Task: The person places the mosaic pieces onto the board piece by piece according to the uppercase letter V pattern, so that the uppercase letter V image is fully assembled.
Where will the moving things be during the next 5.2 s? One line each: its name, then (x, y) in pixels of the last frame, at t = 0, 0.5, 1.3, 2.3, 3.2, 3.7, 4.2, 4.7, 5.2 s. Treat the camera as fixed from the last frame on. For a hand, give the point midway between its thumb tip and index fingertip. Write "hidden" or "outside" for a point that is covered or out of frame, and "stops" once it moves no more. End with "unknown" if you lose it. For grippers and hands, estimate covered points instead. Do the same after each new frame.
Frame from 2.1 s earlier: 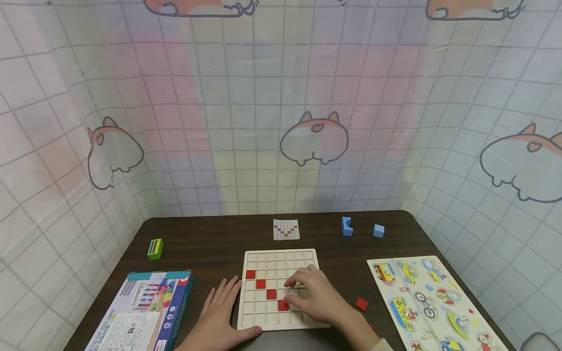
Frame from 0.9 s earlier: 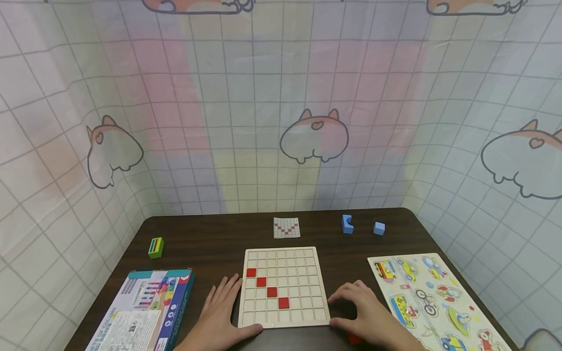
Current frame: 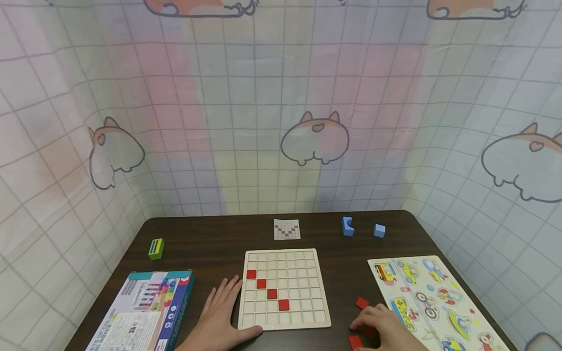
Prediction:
red square mosaic tile: (356, 342) (356, 342) (345, 329) (325, 305) (303, 295) (297, 294) stops
right hand: (349, 331) (353, 333) (340, 322) (320, 299) (300, 291) (295, 289) (292, 288) (299, 286) (315, 289)

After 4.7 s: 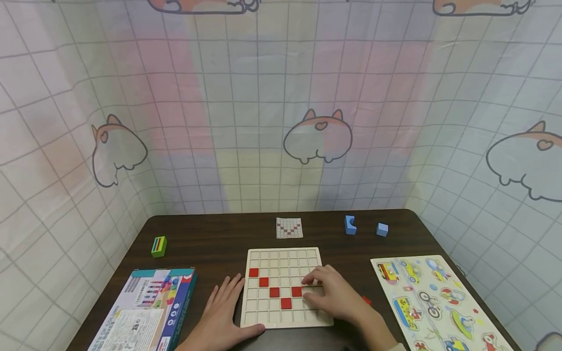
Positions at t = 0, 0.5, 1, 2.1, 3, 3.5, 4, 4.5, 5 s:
red square mosaic tile: (366, 300) hidden hidden (364, 304) (363, 303) (357, 301) (340, 291) (327, 288) (311, 282)
right hand: (301, 285) (318, 288) (330, 293) (358, 307) (355, 300) (349, 298) (333, 288) (322, 284) (307, 278)

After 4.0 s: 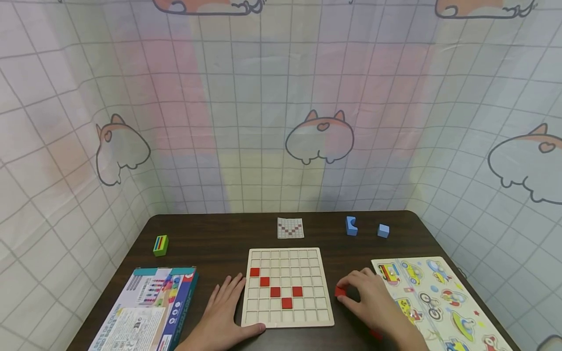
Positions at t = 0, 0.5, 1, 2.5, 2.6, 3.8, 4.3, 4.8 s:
red square mosaic tile: (341, 292) (328, 289) (312, 283) (307, 280) stops
right hand: (334, 288) (322, 284) (308, 278) (305, 276) (305, 276) (331, 290) (342, 301) (354, 318)

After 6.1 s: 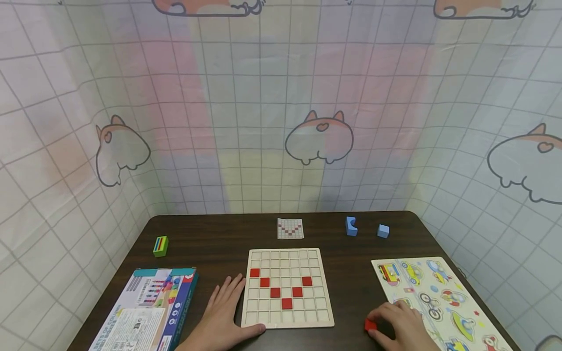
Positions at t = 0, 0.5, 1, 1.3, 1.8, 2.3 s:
red square mosaic tile: (371, 325) (358, 311) (343, 293) (337, 286) (325, 277) (319, 271)
right hand: (362, 321) (351, 306) (337, 289) (330, 282) (319, 272) (314, 267)

